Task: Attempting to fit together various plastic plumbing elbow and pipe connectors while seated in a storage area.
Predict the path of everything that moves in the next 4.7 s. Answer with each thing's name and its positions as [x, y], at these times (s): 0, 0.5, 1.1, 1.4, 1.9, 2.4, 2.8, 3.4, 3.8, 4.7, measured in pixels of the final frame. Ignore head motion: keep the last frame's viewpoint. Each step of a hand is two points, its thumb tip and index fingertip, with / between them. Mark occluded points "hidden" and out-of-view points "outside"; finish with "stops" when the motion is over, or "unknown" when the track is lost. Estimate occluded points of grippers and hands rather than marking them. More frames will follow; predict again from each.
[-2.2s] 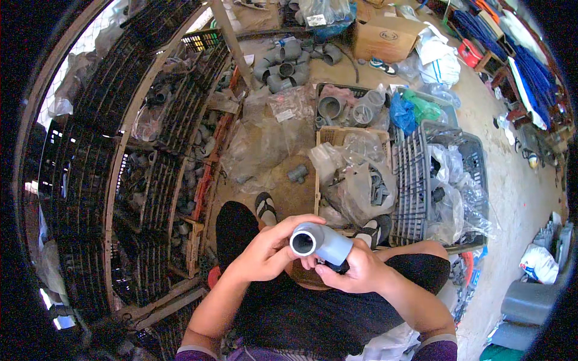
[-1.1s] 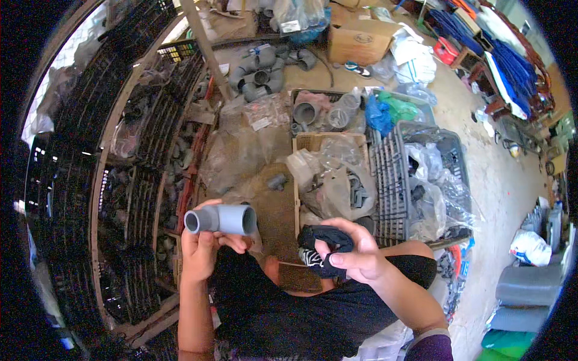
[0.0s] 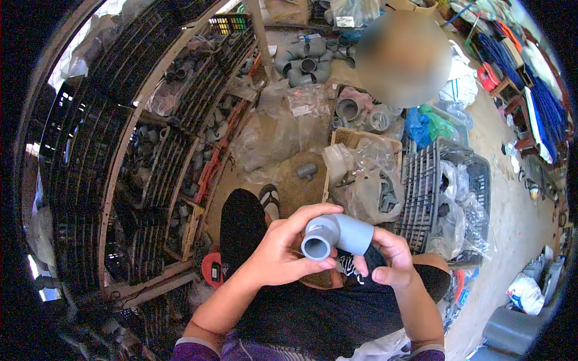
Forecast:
gray PVC elbow fitting: [336, 234] [340, 243] [332, 242] [331, 244] [333, 245] [332, 239] [326, 229] [292, 207] [292, 214] [302, 219]
black cloth with white pattern: [361, 264] [351, 267] [336, 270] [334, 271] [338, 271] [339, 261] [339, 254] [368, 229] [362, 236] [364, 237]
left hand: [335, 262]/[336, 209] [338, 256]/[338, 218] [327, 252]/[329, 220] [330, 255]/[331, 222] [331, 254]/[330, 223] [328, 248]/[328, 217] [313, 235]/[323, 206] [268, 202]/[304, 194] [267, 205]/[309, 202] [278, 206]/[319, 207]
right hand: [372, 277]/[352, 236] [326, 272]/[333, 241] [326, 282]/[322, 253] [320, 282]/[320, 259] [322, 282]/[321, 262] [330, 256]/[335, 242] [328, 260]/[325, 250] [366, 242]/[364, 204] [364, 246]/[362, 208] [365, 250]/[359, 209]

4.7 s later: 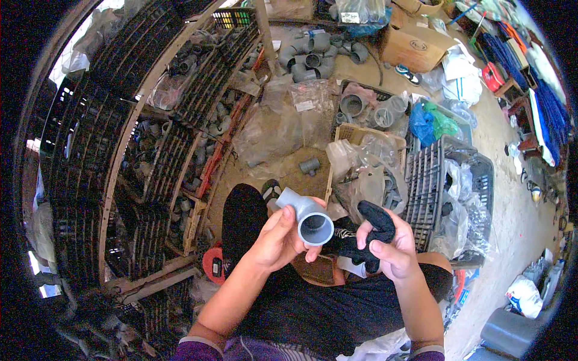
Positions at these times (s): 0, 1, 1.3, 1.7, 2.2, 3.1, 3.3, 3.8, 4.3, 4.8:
gray PVC elbow fitting: [306, 216] [310, 215] [306, 215] [309, 217] [332, 235] [317, 232] [317, 234] [316, 227] [276, 196] [299, 212]
black cloth with white pattern: [368, 235] [367, 239] [365, 239] [354, 250] [354, 240] [333, 248] [356, 237] [329, 243] [318, 240] [367, 230]
left hand: [282, 202]/[323, 204] [288, 204]/[324, 207] [287, 204]/[325, 211] [293, 206]/[323, 209] [330, 240]/[328, 225] [323, 227]/[309, 226] [321, 229]/[310, 228] [318, 223]/[310, 223] [268, 187]/[275, 186] [276, 189]/[320, 208]
right hand: [370, 248]/[364, 207] [386, 255]/[360, 221] [383, 259]/[358, 223] [360, 278]/[343, 231] [347, 256]/[349, 250] [334, 257]/[338, 254] [329, 260]/[334, 258] [320, 258]/[326, 251] [319, 263]/[320, 222] [358, 251]/[368, 203]

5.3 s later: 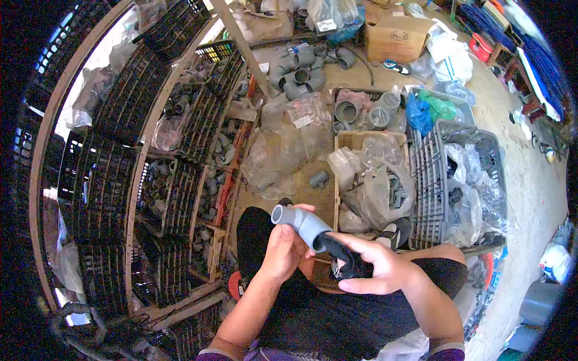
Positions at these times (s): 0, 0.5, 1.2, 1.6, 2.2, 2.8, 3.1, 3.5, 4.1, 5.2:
gray PVC elbow fitting: [303, 224] [328, 249] [321, 243] [326, 246] [330, 250] [267, 216] [284, 224] [298, 229] [306, 240] [324, 249]
black cloth with white pattern: [345, 258] [336, 273] [332, 270] [334, 271] [336, 275] [346, 243] [349, 240] [354, 240] [345, 255] [347, 255]
left hand: [280, 225]/[311, 209] [322, 252]/[327, 224] [323, 251]/[322, 222] [322, 257]/[325, 225] [323, 257]/[328, 228] [249, 216]/[270, 204] [265, 220]/[298, 215] [278, 224]/[313, 221] [300, 230]/[306, 234] [315, 234]/[319, 247]
right hand: [342, 287]/[328, 232] [328, 290]/[324, 267] [320, 283]/[324, 261] [319, 281]/[321, 265] [324, 280]/[325, 263] [339, 258]/[340, 226] [348, 257]/[343, 218] [354, 259]/[347, 219] [344, 271]/[331, 249] [335, 272]/[336, 260]

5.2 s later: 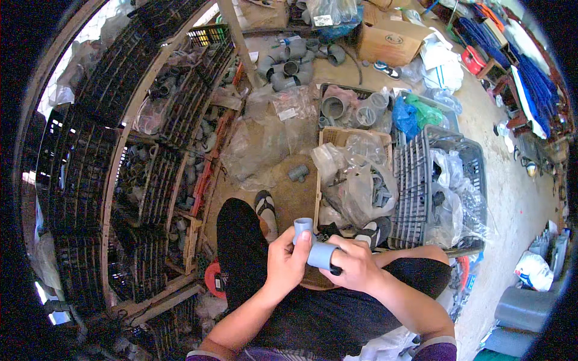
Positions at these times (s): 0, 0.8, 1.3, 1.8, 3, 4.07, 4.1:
gray PVC elbow fitting: [314, 246] [264, 219] [279, 230] [296, 234] [293, 225] [307, 236] [308, 238]
black cloth with white pattern: [336, 253] [331, 245] [349, 231] [323, 260] [346, 223] [369, 207] [370, 208]
left hand: [307, 231]/[309, 244] [250, 203]/[268, 219] [257, 208]/[286, 223] [286, 222]/[297, 220] [282, 224]/[289, 217] [308, 245]/[297, 224] [309, 246]/[298, 223]
right hand: [324, 270]/[325, 257] [331, 250]/[337, 234] [337, 239]/[344, 221] [316, 268]/[316, 258] [347, 243]/[352, 191] [361, 215]/[372, 190] [362, 215]/[372, 190]

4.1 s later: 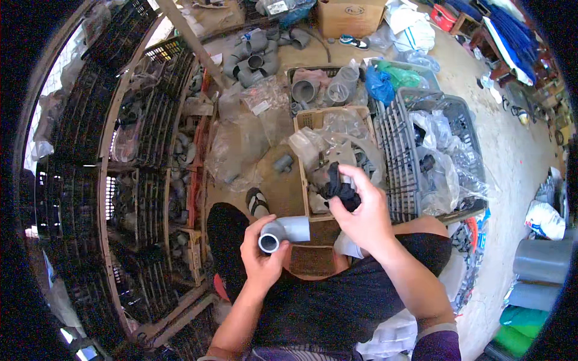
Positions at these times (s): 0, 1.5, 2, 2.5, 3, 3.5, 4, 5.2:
gray PVC elbow fitting: [284, 231] [247, 158] [377, 143] [391, 163] [352, 148] [277, 149] [240, 178] [233, 233]
black cloth with white pattern: [340, 189] hidden hidden hidden hidden [292, 191] [270, 200] [293, 207]
left hand: [287, 239]/[270, 218] [242, 152]/[272, 143] [381, 144]/[364, 119] [383, 167]/[387, 149] [351, 157]/[346, 133] [276, 150]/[271, 145] [239, 175]/[240, 178] [204, 250]/[227, 220]
right hand: [334, 198]/[340, 169] [260, 167]/[267, 146] [285, 152]/[282, 144] [291, 202]/[291, 190] [277, 190]/[278, 179] [300, 204]/[294, 183] [278, 213]/[271, 192] [299, 218]/[297, 193]

